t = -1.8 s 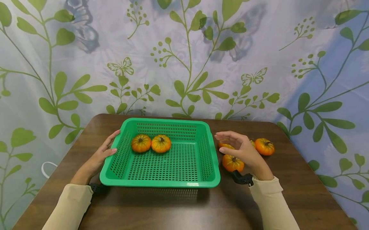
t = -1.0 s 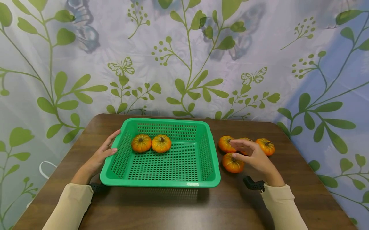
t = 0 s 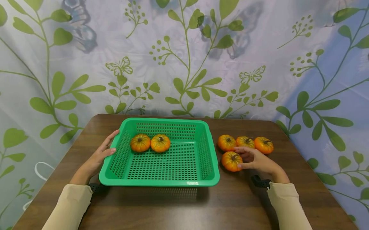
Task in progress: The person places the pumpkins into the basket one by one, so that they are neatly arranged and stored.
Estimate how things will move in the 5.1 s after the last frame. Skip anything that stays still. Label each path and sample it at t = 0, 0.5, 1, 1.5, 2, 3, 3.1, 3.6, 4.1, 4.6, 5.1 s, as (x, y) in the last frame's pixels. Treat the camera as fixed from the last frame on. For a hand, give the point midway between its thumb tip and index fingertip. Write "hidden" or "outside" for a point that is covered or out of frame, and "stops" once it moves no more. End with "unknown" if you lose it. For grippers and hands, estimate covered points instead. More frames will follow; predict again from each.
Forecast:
small orange pumpkin: (232, 162) (232, 162) (232, 162) (232, 161) (233, 156) (232, 146) (231, 146) (224, 142) (215, 141) (208, 140) (198, 140)
right hand: (239, 158) (238, 160) (237, 161) (238, 160) (239, 155) (238, 145) (237, 144) (230, 141) (221, 140) (213, 139) (203, 139)

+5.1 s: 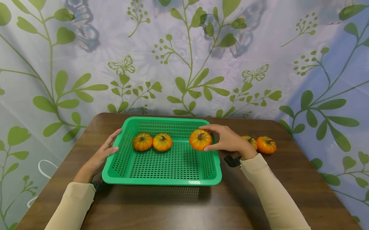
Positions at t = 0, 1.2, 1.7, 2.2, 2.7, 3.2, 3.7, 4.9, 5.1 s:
small orange pumpkin: (201, 140) (188, 140) (187, 142) (186, 143) stops
right hand: (205, 139) (191, 139) (189, 142) (188, 143) (188, 144) (190, 144) (191, 143) (197, 135) (199, 136)

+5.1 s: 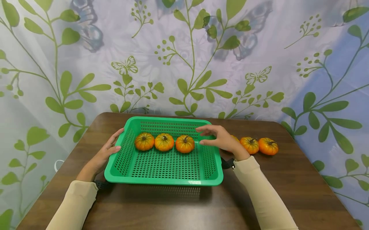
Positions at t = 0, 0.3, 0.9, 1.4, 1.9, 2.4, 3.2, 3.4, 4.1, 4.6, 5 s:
right hand: (201, 136) (205, 137) (214, 136) (218, 135) (235, 128) (252, 125) (275, 128) (280, 130) (281, 140) (276, 143) (275, 145)

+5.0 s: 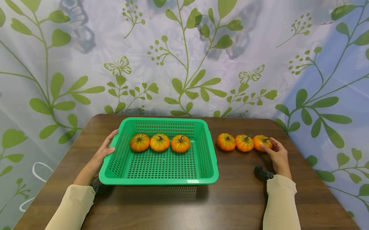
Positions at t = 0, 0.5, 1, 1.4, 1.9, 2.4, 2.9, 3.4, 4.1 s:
small orange pumpkin: (262, 143) (263, 143) (264, 143) (266, 140) (266, 135) (263, 132) (257, 129) (251, 129) (241, 128)
right hand: (270, 142) (270, 142) (271, 142) (273, 138) (273, 134) (270, 130) (264, 127) (257, 126) (247, 126)

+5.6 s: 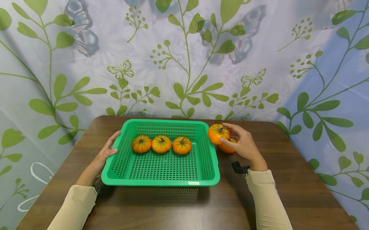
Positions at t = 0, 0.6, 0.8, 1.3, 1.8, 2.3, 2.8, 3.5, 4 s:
small orange pumpkin: (219, 134) (210, 137) (206, 139) (202, 142) (198, 147) (190, 148) (176, 154) (159, 154) (157, 154)
right hand: (224, 132) (215, 136) (211, 138) (206, 140) (202, 144) (194, 144) (179, 150) (161, 150) (158, 151)

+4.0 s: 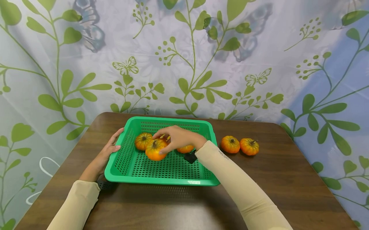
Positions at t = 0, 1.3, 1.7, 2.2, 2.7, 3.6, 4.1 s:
small orange pumpkin: (156, 149) (144, 157) (140, 157) stops
right hand: (158, 147) (144, 154) (143, 154) (141, 153) (143, 150) (149, 134) (162, 120)

